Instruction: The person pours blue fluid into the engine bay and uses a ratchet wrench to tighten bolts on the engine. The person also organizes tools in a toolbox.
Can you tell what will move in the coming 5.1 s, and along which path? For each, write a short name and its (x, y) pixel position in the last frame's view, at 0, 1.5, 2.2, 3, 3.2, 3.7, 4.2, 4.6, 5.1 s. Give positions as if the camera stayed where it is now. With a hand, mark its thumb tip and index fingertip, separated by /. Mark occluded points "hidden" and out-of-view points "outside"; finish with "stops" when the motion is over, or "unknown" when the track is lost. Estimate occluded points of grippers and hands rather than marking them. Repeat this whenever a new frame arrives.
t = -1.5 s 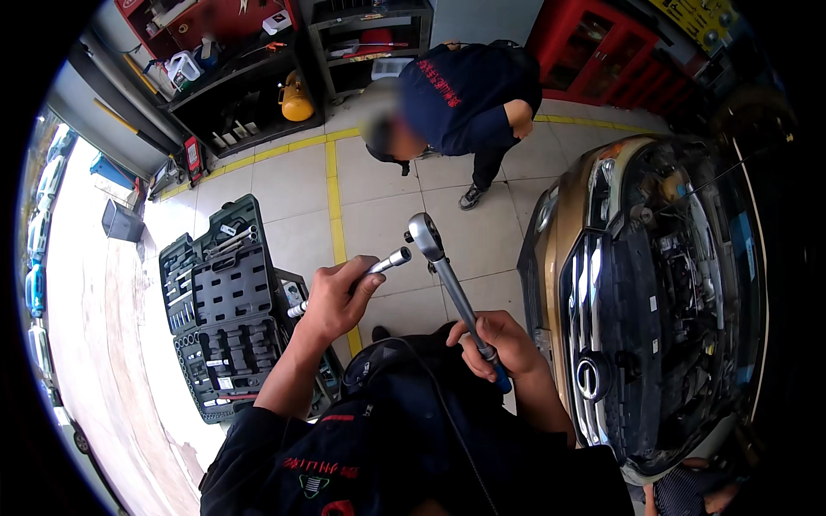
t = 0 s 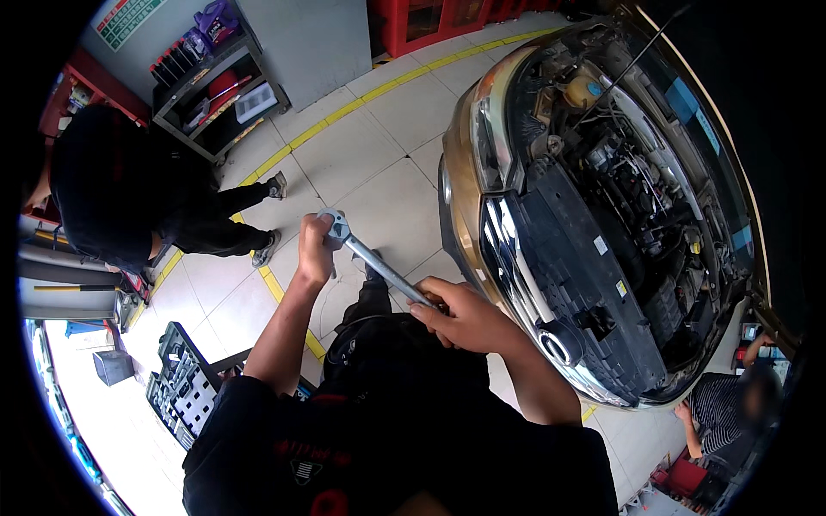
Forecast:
silver torque ratchet wrench with blue handle: (385, 271) (384, 48) (431, 6) outside outside outside outside outside outside
long steel extension bar with socket: (330, 262) (374, 13) hidden hidden hidden hidden outside hidden hidden
left hand: (317, 215)/(331, 234) (367, 4)/(362, 18) outside outside outside outside outside outside outside
right hand: (412, 311)/(416, 309) (414, 88)/(399, 94) (436, 45)/(444, 51) outside/(416, 9) outside/(424, 7) (425, 3)/(438, 10) outside/(415, 13) outside/(411, 12) (415, 6)/(409, 16)

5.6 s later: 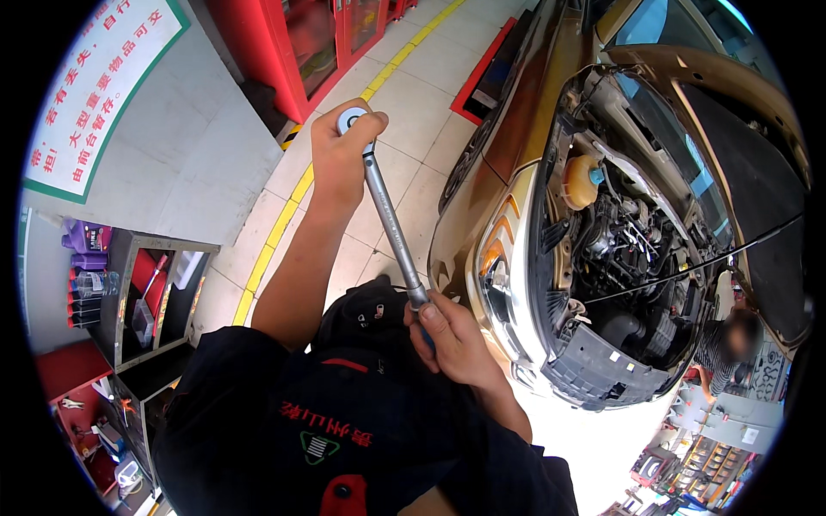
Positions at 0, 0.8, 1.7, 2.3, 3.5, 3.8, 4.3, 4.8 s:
silver torque ratchet wrench with blue handle: (392, 232) (382, 237) (423, 244) (588, 391) (686, 263) (678, 255) (678, 251) (680, 234)
long steel extension bar with socket: hidden (366, 161) (416, 168) (568, 327) (676, 235) (668, 227) (666, 230) (658, 220)
left hand: (379, 119)/(370, 139) (358, 122)/(353, 142) (411, 139)/(403, 149) (661, 391)/(663, 341) (509, 194)/(511, 175) (512, 196)/(512, 176) stops
right hand: (424, 303)/(408, 324) (430, 289)/(409, 334) (448, 311)/(437, 318) (591, 416)/(583, 412) (683, 282)/(675, 298) (678, 272)/(670, 287) (678, 267)/(673, 280) (683, 247)/(679, 263)

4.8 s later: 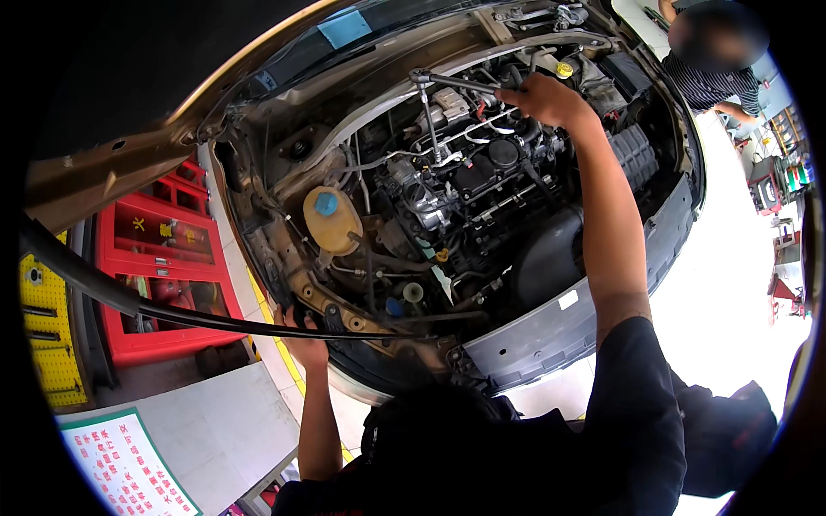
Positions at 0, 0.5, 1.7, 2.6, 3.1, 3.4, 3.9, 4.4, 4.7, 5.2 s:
silver torque ratchet wrench with blue handle: (475, 86) (473, 82) (455, 196) (467, 151) (463, 164) (458, 168) (460, 167) (493, 139) (482, 146) (479, 151)
long steel extension bar with socket: (430, 123) (428, 118) (418, 160) hidden hidden hidden hidden hidden hidden hidden
left hand: (304, 319)/(289, 308) (305, 319)/(290, 308) (341, 259)/(343, 237) (417, 110)/(424, 120) (424, 112)/(431, 122) stops
right hand: (494, 95)/(525, 104) (493, 92)/(522, 97) (445, 220)/(451, 218) (483, 170)/(497, 178) (483, 185)/(498, 190) (477, 197)/(488, 200) (479, 198)/(488, 199) (507, 150)/(524, 143) (497, 161)/(525, 166) (492, 166)/(522, 171)

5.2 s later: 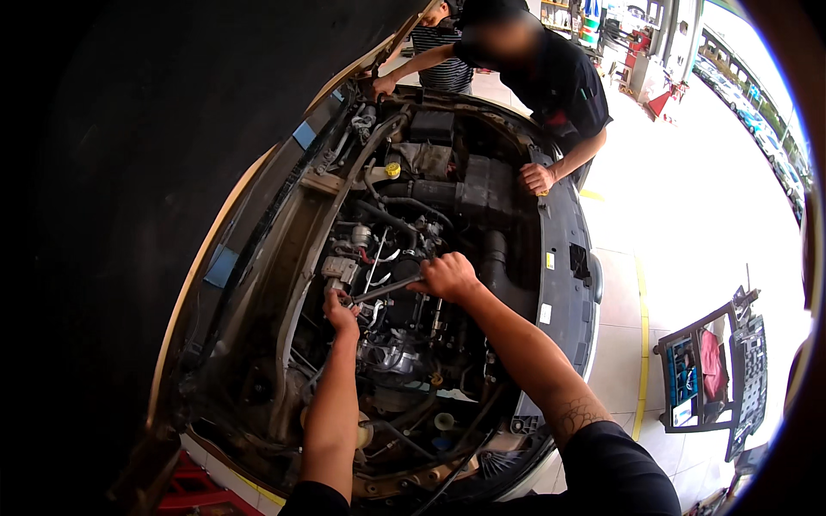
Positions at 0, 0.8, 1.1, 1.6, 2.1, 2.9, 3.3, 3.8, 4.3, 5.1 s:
silver torque ratchet wrench with blue handle: (391, 286) (390, 285) (389, 291) (391, 284) (391, 283) (404, 276) (407, 279) stops
left hand: (327, 289)/(341, 295) (326, 288)/(340, 295) (325, 288)/(340, 295) (327, 287)/(342, 294) (328, 285)/(342, 291) (346, 277)/(356, 285) (349, 284)/(359, 292) (342, 284)/(354, 295) (344, 283)/(355, 293) (347, 293)/(353, 298)
right hand: (409, 289)/(432, 272) (407, 290)/(430, 275) (408, 292)/(432, 278) (407, 287)/(430, 271) (408, 282)/(429, 264) (427, 276)/(439, 264) (429, 278)/(448, 265) (430, 287)/(453, 272) (430, 287)/(454, 274) (440, 282)/(433, 267)

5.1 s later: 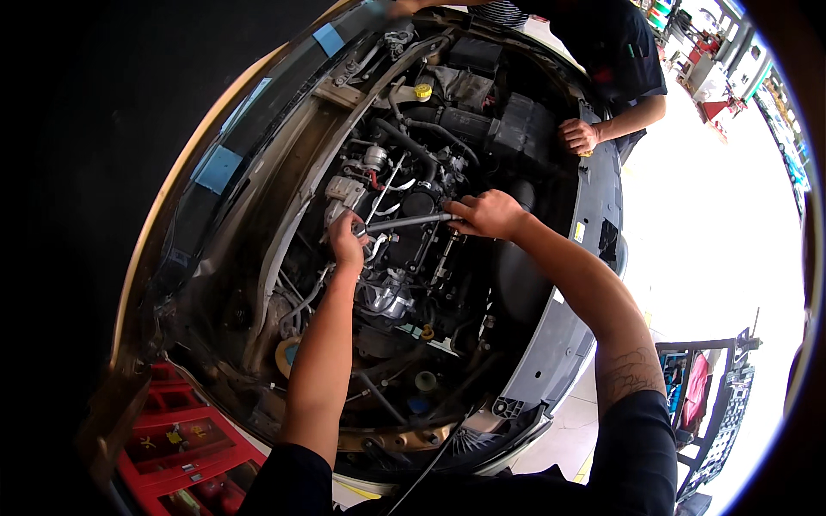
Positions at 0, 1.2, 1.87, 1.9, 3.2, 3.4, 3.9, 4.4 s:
silver torque ratchet wrench with blue handle: (418, 221) (418, 223) (417, 223) (418, 223) (415, 224) (415, 224) (414, 224) (397, 207)
left hand: (349, 220)/(354, 227) (347, 213)/(360, 228) (349, 215)/(361, 227) (349, 215)/(361, 227) (343, 214)/(357, 225) (343, 215)/(357, 226) (342, 218)/(356, 229) (330, 218)/(344, 230)
right hand: (453, 227)/(449, 208) (454, 226)/(456, 216) (452, 219)/(448, 207) (453, 219)/(450, 208) (447, 229)/(460, 209) (445, 232)/(460, 210) (442, 232)/(456, 212) (422, 206)/(443, 187)

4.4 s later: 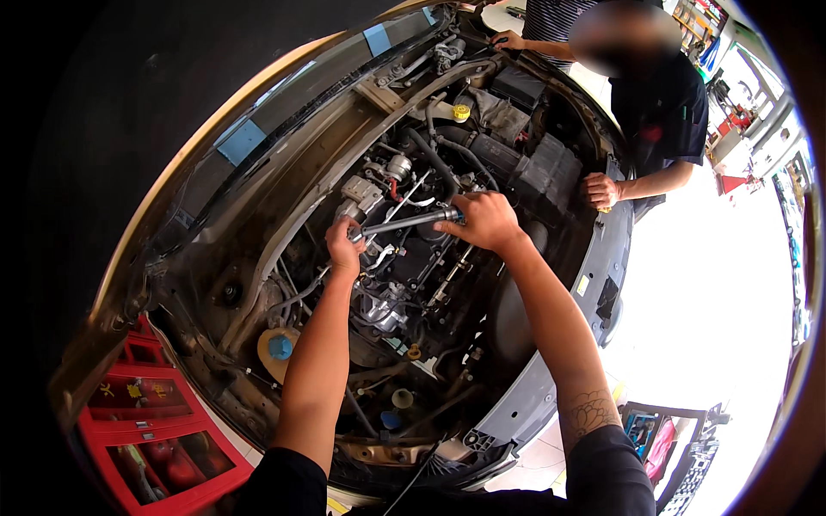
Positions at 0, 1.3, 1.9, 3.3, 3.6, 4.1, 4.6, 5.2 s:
silver torque ratchet wrench with blue handle: (413, 221) (418, 225) (400, 206) (620, 486) outside outside outside hidden
long steel extension bar with socket: hidden hidden hidden (588, 419) outside outside outside outside
left hand: (343, 216)/(354, 231) (355, 226)/(358, 229) (339, 207)/(345, 219) (318, 491)/(334, 487) outside outside outside outside
right hand: (438, 227)/(463, 212) (442, 230)/(472, 221) (427, 201)/(450, 183) (602, 501)/(585, 507) outside outside outside unknown

